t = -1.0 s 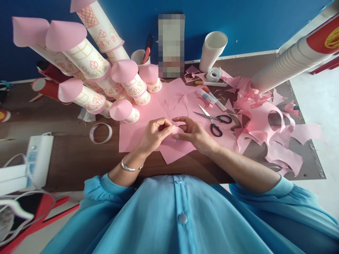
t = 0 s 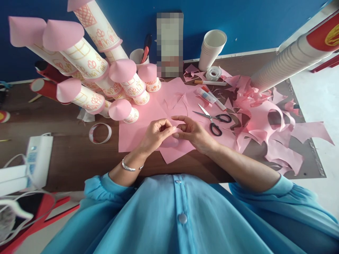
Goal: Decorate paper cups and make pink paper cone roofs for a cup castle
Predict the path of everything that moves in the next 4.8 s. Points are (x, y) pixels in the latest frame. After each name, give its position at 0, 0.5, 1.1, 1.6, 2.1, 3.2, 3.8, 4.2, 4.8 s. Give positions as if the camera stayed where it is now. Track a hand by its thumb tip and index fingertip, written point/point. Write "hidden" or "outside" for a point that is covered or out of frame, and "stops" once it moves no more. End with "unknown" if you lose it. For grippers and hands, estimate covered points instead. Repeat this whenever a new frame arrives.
left hand: (176, 127)/(169, 134) (180, 129)/(171, 135) (177, 127)/(172, 134) (173, 126)/(170, 131) (176, 126)/(170, 131) (175, 125)/(172, 130) (174, 123)/(170, 130) (173, 124)/(166, 131) (167, 119)/(161, 129)
right hand: (173, 135)/(171, 119) (172, 135)/(172, 118) (173, 133)/(173, 119) (177, 126)/(176, 114) (179, 122)/(175, 116) (177, 127)/(174, 117) (178, 127)/(174, 117) (180, 127)/(176, 116) (180, 125)/(182, 128)

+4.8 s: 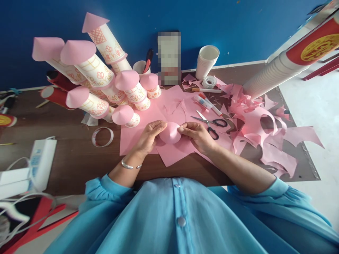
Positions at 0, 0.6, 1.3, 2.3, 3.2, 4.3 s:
pink paper cone: (171, 133) (169, 128) (165, 117) (172, 119) (167, 127) (165, 127)
left hand: (167, 123)/(161, 133) (162, 118)/(158, 128) (150, 113)/(149, 113) (148, 118)/(151, 126) (158, 122)/(153, 126) (158, 120)/(151, 126)
right hand: (178, 128)/(181, 132) (177, 128)/(179, 131) (174, 116)/(176, 121) (182, 121)/(183, 128) (176, 129)/(178, 131) (176, 128)/(176, 130)

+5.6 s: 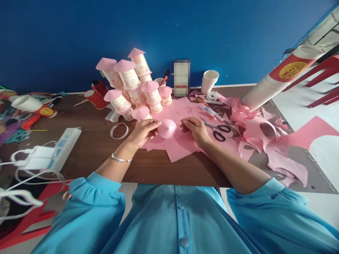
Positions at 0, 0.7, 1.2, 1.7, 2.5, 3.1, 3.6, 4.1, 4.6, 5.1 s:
pink paper cone: (167, 128) (141, 134) (143, 134) (141, 130) (139, 132) stops
white paper cup: (210, 79) (210, 79) (210, 79) (210, 79) (210, 79) (208, 78) (206, 80) (206, 79) (214, 50) (174, 112)
left hand: (163, 124)/(158, 126) (136, 133)/(132, 135) (142, 138)/(143, 131) (142, 138)/(147, 137) (179, 135)/(183, 125) (175, 130)/(180, 128) (208, 85)/(203, 84) (208, 79)/(201, 80) (205, 81)/(198, 82) (175, 119)/(176, 112)
right hand: (182, 120)/(181, 122) (178, 125)/(178, 127) (176, 131)/(174, 132) (173, 136)/(170, 137) (199, 118)/(195, 118) (213, 77)/(209, 79) (209, 76)/(209, 79) (210, 78)/(208, 81) (227, 57)/(220, 64) (184, 131)/(185, 135)

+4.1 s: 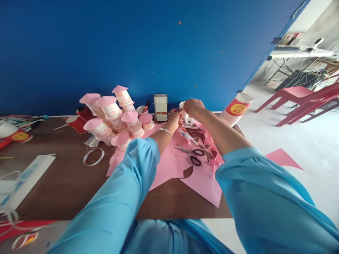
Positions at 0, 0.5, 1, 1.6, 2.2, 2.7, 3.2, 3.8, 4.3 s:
white paper cup: (184, 108) (179, 94) (151, 141) (147, 146) (148, 148) (155, 152) (152, 154) stops
white marker with red end: (191, 138) (191, 138) (191, 138) (191, 138) (190, 136) (182, 137) (165, 158) (189, 133) (179, 144)
red marker cap: (184, 131) (184, 131) (184, 131) (184, 131) (183, 129) (171, 134) (151, 163) (139, 147) hidden
left hand: (184, 109)/(179, 110) (178, 113)/(175, 112) (150, 148)/(154, 140) (142, 149)/(149, 147) (145, 151)/(150, 143) (157, 160)/(155, 147) (155, 170)/(155, 157) (142, 151)/(144, 147) (154, 163)/(154, 145)
right hand: (186, 108)/(186, 110) (189, 100)/(186, 104) (160, 158)/(162, 162) (192, 139)/(190, 138) (195, 138)/(195, 141) (185, 138)/(186, 138) (169, 157)/(169, 156) (192, 136)/(193, 136) (182, 143)/(184, 143)

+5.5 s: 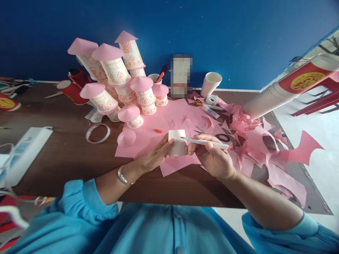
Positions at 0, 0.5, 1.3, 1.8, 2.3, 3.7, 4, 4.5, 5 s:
white paper cup: (177, 143) (171, 139) (174, 140) stops
white marker with red end: (206, 143) (210, 161) (204, 175) (203, 168) (206, 172) (204, 176) (204, 176) (202, 176) (206, 173)
left hand: (173, 141)/(182, 138) (177, 156)/(174, 122) (180, 160)/(176, 122) (177, 158)/(178, 124) (176, 159)/(179, 128) (179, 161)/(182, 133) stops
right hand: (206, 143)/(195, 139) (192, 157)/(190, 149) (189, 165)/(184, 164) (188, 161)/(185, 157) (191, 163)/(189, 159) (188, 163)/(186, 167) (189, 163)/(186, 167) (187, 162)/(185, 166) (191, 159)/(188, 163)

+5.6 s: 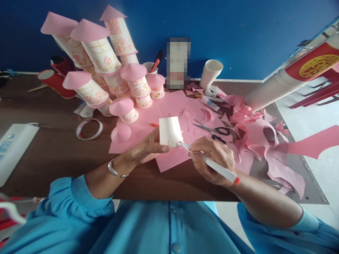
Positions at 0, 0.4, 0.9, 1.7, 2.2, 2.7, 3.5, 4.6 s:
left hand: (172, 150)/(178, 135) (172, 151)/(178, 135) (171, 152)/(178, 135) (170, 152)/(180, 133) (169, 146)/(178, 125) (171, 153)/(178, 135) (173, 155)/(180, 137) (173, 159)/(180, 139)
right hand: (193, 151)/(190, 153) (193, 151)/(190, 153) (192, 151)/(189, 153) (191, 154)/(189, 158) (194, 151)/(192, 148) (192, 152)/(192, 151) (189, 152)/(186, 153) (189, 157)/(186, 154)

